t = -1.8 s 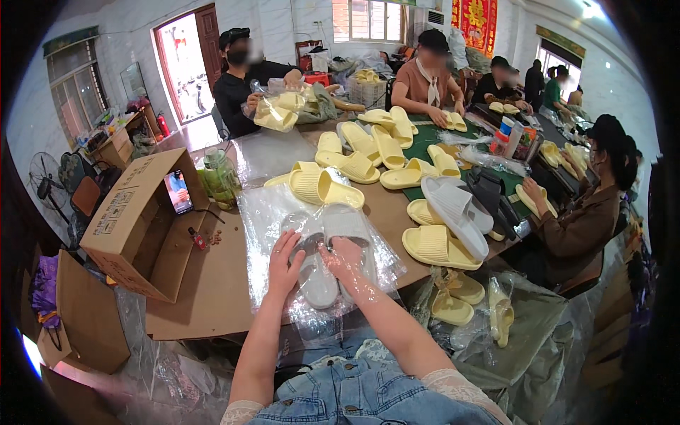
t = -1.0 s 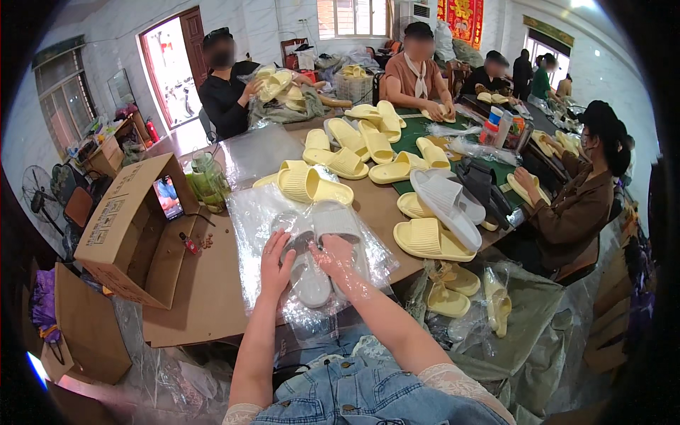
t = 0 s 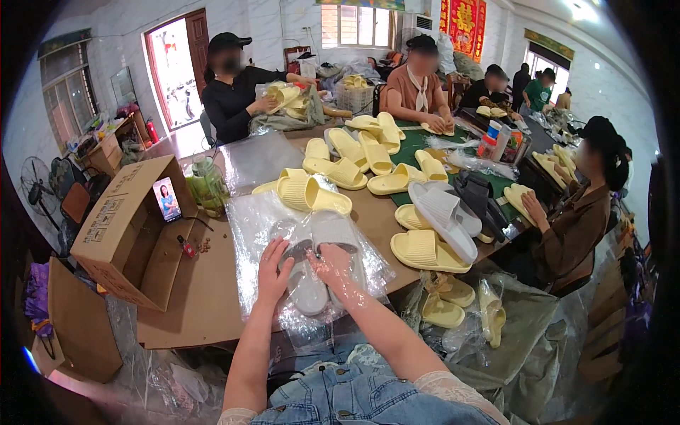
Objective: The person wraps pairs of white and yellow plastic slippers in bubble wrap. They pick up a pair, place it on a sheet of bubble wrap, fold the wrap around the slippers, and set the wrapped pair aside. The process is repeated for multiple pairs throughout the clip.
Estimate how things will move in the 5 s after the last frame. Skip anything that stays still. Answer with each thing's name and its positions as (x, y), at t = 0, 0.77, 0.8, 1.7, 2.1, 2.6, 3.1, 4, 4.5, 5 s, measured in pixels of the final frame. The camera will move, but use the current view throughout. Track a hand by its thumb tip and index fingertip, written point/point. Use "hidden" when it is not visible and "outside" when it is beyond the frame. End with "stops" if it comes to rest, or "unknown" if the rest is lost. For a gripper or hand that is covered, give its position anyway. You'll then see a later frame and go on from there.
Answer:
right hand: (306, 253)/(321, 256) (306, 253)/(321, 256) (305, 253)/(321, 256) (306, 254)/(321, 257) (306, 254)/(321, 256) (305, 254)/(321, 256) (304, 254)/(320, 256) (305, 252)/(318, 255) (305, 253)/(319, 255) (309, 287)/(318, 259)

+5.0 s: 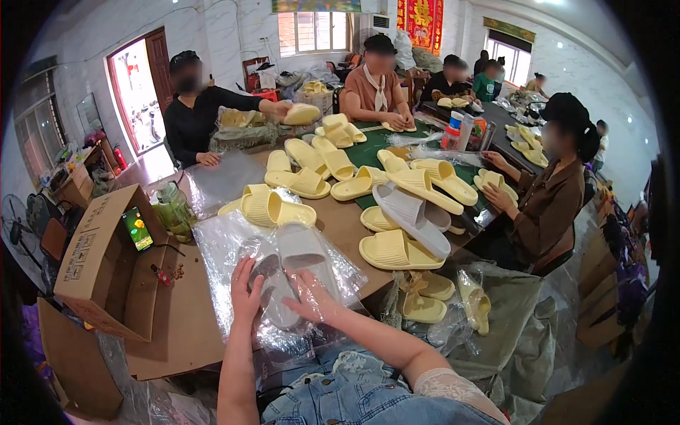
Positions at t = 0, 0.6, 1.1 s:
right hand: (284, 301)/(289, 272) (276, 280)/(291, 274) (278, 279)/(294, 263)

